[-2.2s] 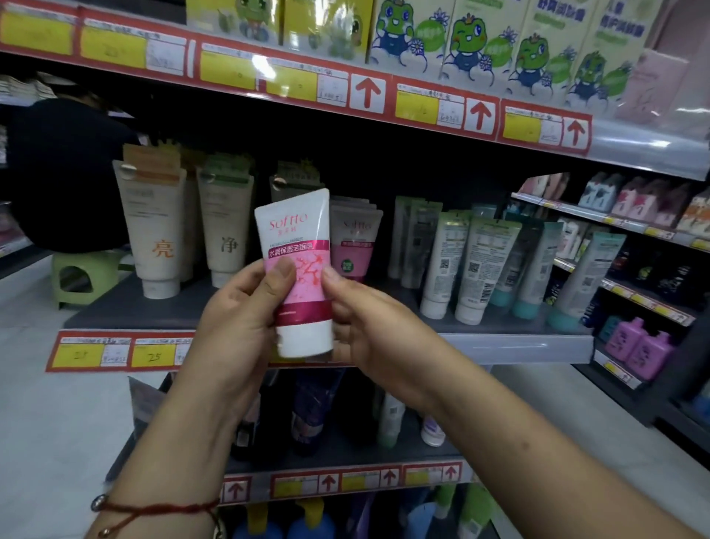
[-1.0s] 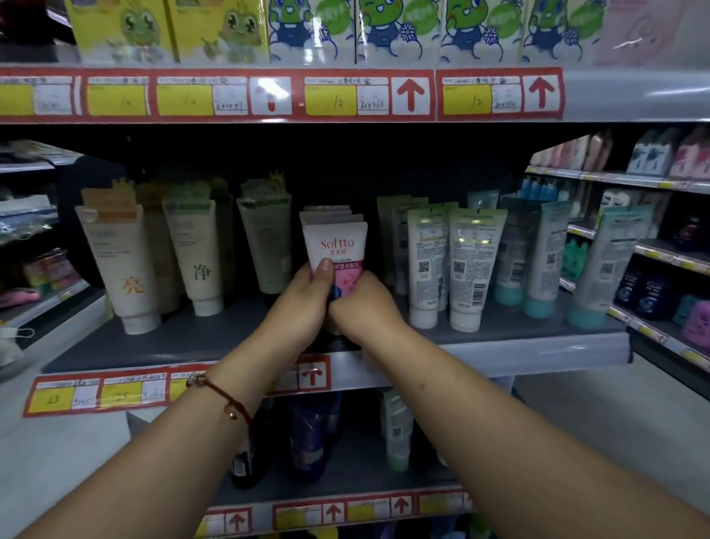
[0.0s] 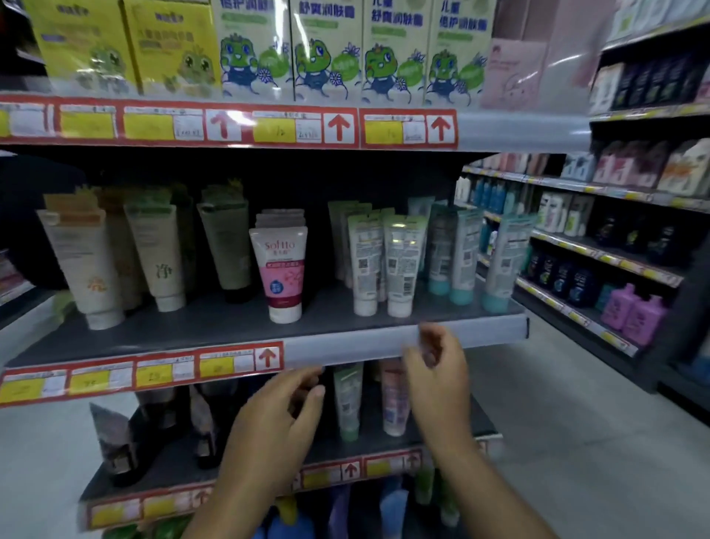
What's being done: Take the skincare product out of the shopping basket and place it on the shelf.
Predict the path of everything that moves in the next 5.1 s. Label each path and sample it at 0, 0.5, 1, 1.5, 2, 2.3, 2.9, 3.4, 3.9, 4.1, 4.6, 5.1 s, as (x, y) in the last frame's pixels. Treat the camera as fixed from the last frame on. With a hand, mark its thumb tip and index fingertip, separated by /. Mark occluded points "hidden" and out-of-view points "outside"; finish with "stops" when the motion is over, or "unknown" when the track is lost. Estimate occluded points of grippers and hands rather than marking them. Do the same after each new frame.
white tube with green top: (404, 264) (402, 261) (332, 284) (334, 271) (314, 269) (319, 268) (291, 270) (301, 348) (198, 303) (199, 294) (194, 302) (198, 305)
white tube with green top: (365, 264) (365, 264) (365, 264) (364, 262) (373, 273) (355, 284) (328, 289) (355, 387) (249, 323) (243, 313) (236, 322) (239, 326)
white tube with green top: (384, 253) (384, 253) (384, 253) (384, 253) (384, 253) (384, 253) (377, 244) (380, 372) (266, 314) (254, 305) (245, 308) (244, 311)
left hand: (321, 387)/(327, 370) (352, 319)/(349, 300) (385, 299)/(357, 288) (363, 284)/(354, 273) (335, 283)/(356, 283) (337, 283)/(362, 282) (299, 270)/(338, 279) (333, 358)/(378, 366) (207, 295)/(265, 313) (199, 290)/(255, 302) (198, 304)/(252, 318) (195, 303)/(250, 321)
right hand: (405, 341)/(413, 323) (385, 292)/(410, 280) (360, 328)/(363, 302) (350, 296)/(374, 289) (360, 317)/(364, 303) (336, 338)/(343, 309) (357, 274)/(373, 269) (347, 453)/(358, 386) (359, 268)/(361, 270) (343, 274)/(361, 270) (335, 279)/(356, 274) (332, 286)/(353, 280)

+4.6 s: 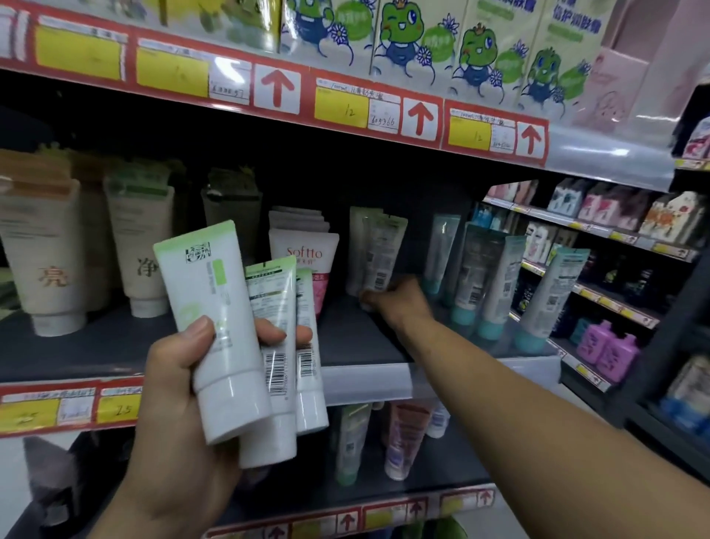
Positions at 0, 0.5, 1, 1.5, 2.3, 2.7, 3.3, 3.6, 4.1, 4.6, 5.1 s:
white tube with green top: (214, 328) (216, 334) (204, 337) (300, 329) (265, 441) (310, 333) (298, 374) (343, 353) (368, 381) (335, 369) (373, 332)
white tube with green top: (272, 361) (275, 369) (262, 369) (375, 381) (386, 529) (388, 395) (372, 426) (379, 399) (419, 295) (411, 287) (398, 281)
white tube with green top: (308, 353) (313, 359) (299, 361) (402, 372) (406, 281) (387, 275) (382, 269) (394, 222) stops
white tube with green top: (382, 259) (377, 261) (375, 259) (516, 207) stops
left hand: (223, 333)/(290, 354) (218, 330)/(288, 358) (215, 338)/(286, 357) (291, 311)/(368, 356) (261, 400)/(350, 451) (299, 309)/(370, 353) (295, 345)/(354, 381) (345, 330)/(389, 351) (374, 351)/(415, 367) (342, 342)/(386, 356) (391, 320)/(411, 329)
right hand: (353, 296)/(371, 291) (348, 303)/(368, 297) (350, 298)/(370, 294) (375, 377)/(332, 389) (386, 329)/(404, 305) (375, 326)/(389, 309) (362, 310)/(394, 301) (361, 341)/(333, 375) (400, 329)/(401, 300) (399, 336)/(409, 308) (383, 320)/(409, 295)

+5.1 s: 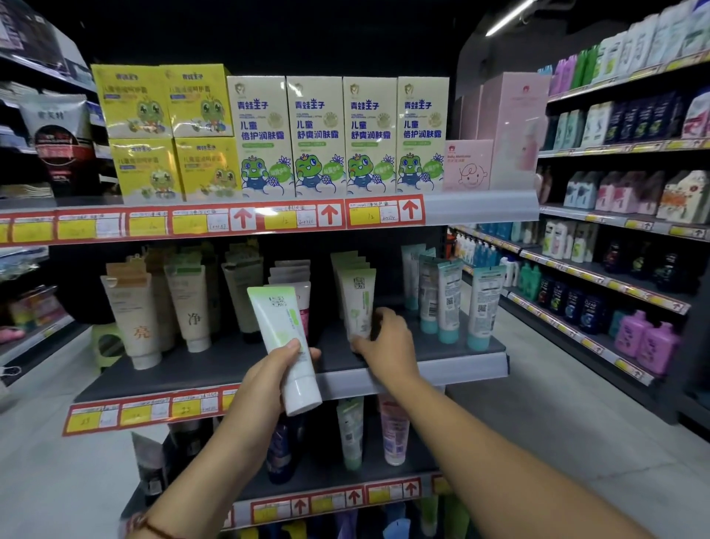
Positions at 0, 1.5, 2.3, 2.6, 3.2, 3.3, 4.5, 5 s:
white tube with green top: (286, 348) (367, 308) (357, 297) stops
white tube with green top: (358, 308) (360, 272) (360, 272) (360, 272) hidden hidden hidden hidden
white tube with teal cap: (484, 308) (484, 308) (484, 308) (481, 306) (374, 311) (368, 308) (355, 322) (369, 326)
white tube with teal cap: (449, 301) (449, 301) (449, 301) (449, 301) (449, 301) (448, 297) (388, 360) (401, 364)
white tube with teal cap: (429, 293) (429, 293) (429, 293) (429, 293) (429, 293) (429, 293) (431, 290) (407, 334)
left hand: (306, 340)/(326, 344) (359, 321)/(358, 298) (392, 385)/(398, 380) (422, 348)/(424, 336) (395, 328)/(394, 317) (390, 325)/(391, 315) (359, 323)/(385, 319) (368, 327)/(401, 323)
right hand: (349, 338)/(372, 317) (357, 327)/(355, 315) (458, 338)/(484, 321) (462, 339)/(479, 323) (441, 315)/(461, 298) (426, 316)/(444, 307) (420, 313)/(430, 311) (400, 381)/(410, 364)

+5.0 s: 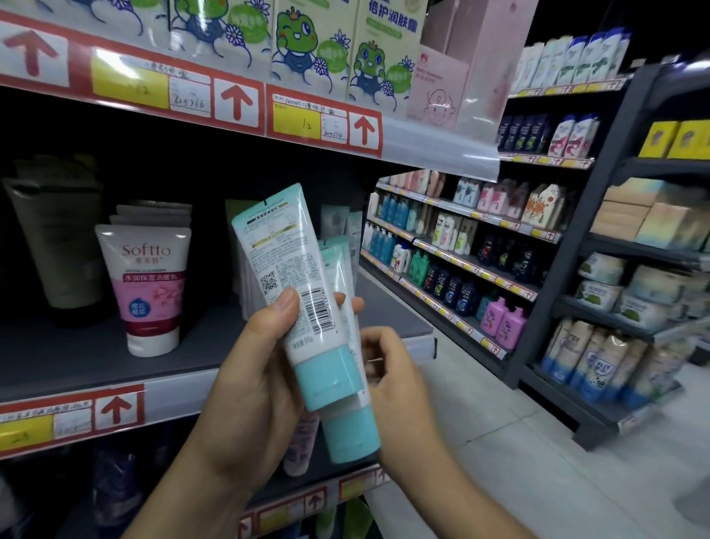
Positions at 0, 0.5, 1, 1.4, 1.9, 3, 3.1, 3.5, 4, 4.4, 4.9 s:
white tube with teal cap: (300, 297) (268, 294) (238, 301) (237, 309) (226, 309) (243, 301) (241, 301) (234, 299) (245, 306) (256, 302) (244, 295)
white tube with teal cap: (346, 356) (321, 358) (282, 357) (277, 364) (266, 364) (290, 361) (288, 360) (281, 356) (289, 360) (301, 362) (350, 282)
white tube with teal cap: (353, 311) (336, 336) (305, 339) (301, 348) (291, 350) (329, 331) (349, 288) (351, 258) (351, 256) (341, 258) (341, 258)
white tube with teal cap: (354, 244) (354, 244) (350, 251) (352, 251) (349, 257) (333, 252) stops
left hand: (301, 297)/(345, 294) (257, 272)/(322, 295) (225, 287)/(291, 309) (225, 305)/(289, 315) (215, 301)/(279, 313) (236, 292)/(293, 306) unknown
right hand: (328, 378)/(344, 354) (311, 420)/(321, 390) (340, 286)/(350, 265) (322, 290)/(340, 286) (326, 296)/(350, 291) (333, 371)/(304, 381) (348, 325)/(330, 326) (341, 282)/(349, 283) (337, 297)/(348, 283) (308, 328)/(303, 365) (342, 322)/(326, 316)

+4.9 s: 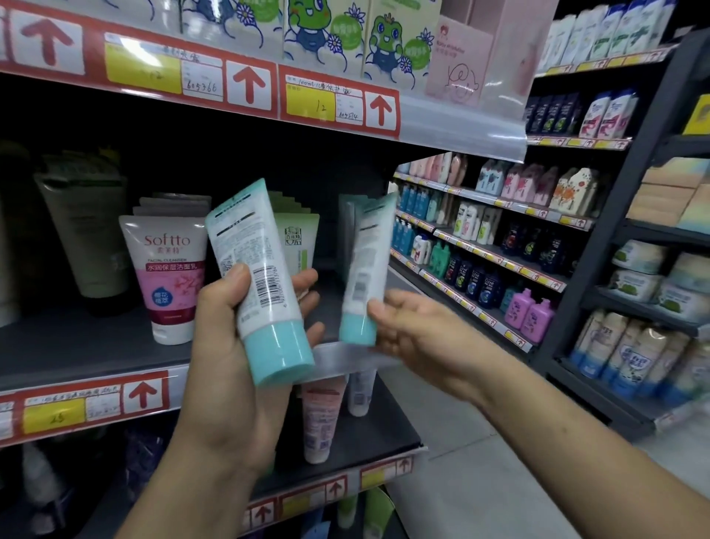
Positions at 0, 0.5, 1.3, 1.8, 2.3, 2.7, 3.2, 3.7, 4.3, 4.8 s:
white tube with teal cap: (261, 283) (273, 287) (333, 291) (399, 259) (390, 263) (390, 269) stops
white tube with teal cap: (367, 270) (383, 257) (369, 258) stops
pale blue Nivea tube: (361, 392) (361, 392) (361, 392) (361, 392) (361, 392) (361, 392) (361, 392) (363, 379) (363, 381) (356, 375)
left hand: (239, 265)/(285, 259) (257, 276)/(302, 266) (338, 304)/(356, 292) (343, 365)/(348, 350) (350, 494)/(344, 486) (339, 518)/(333, 510) (343, 510)/(341, 500) (338, 477)/(344, 470) (343, 453)/(347, 450) (341, 456)/(345, 451)
right hand: (360, 311)/(344, 305) (366, 298)/(387, 281) (362, 316)/(327, 330) (387, 310)/(387, 281) (372, 307)/(403, 281) (411, 341)/(430, 306) (386, 435)/(385, 428) (348, 406)/(355, 388) (341, 409)/(365, 400) (342, 404)/(359, 398)

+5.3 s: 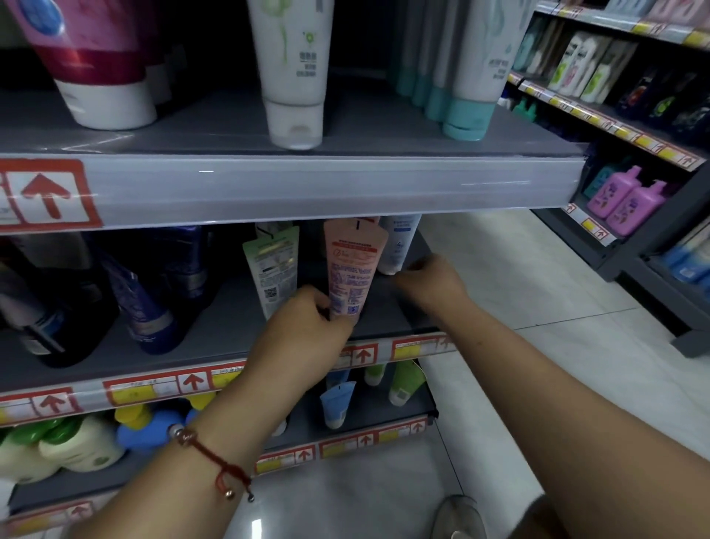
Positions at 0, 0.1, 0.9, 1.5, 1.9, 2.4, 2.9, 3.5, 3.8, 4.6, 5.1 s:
pink Nivea tube: (352, 269) (353, 268) (283, 308) (270, 309) (263, 308) (312, 295) (346, 260) stops
pink Nivea tube: (359, 231) (357, 234) (349, 250) (348, 250) (342, 241) (332, 242) stops
small tube with green cap: (274, 270) (274, 270) (274, 270) (274, 270) (274, 270) (274, 270) (273, 279) (271, 282) (255, 291) (183, 358) (179, 351)
small tube with green cap: hidden hidden hidden hidden hidden hidden (262, 240) (262, 240) (262, 240) (253, 256) (266, 245)
left hand: (353, 310)/(339, 308) (362, 306)/(335, 286) (324, 335)/(305, 311) (321, 333)/(293, 309) (311, 335)/(284, 306) (351, 320)/(318, 282) (280, 277)/(253, 230) (269, 271)/(266, 260) (246, 274)/(247, 266) (212, 350)/(202, 333) (205, 342)/(195, 326)
right hand: (389, 274)/(403, 276) (374, 286)/(383, 293) (332, 283)/(341, 261) (327, 288)/(354, 276) (326, 270)/(355, 263) (332, 357)/(307, 316) (330, 309)/(345, 284) (321, 300)/(352, 273) (310, 322)/(333, 306) (262, 291)/(292, 276) (280, 274)/(291, 273)

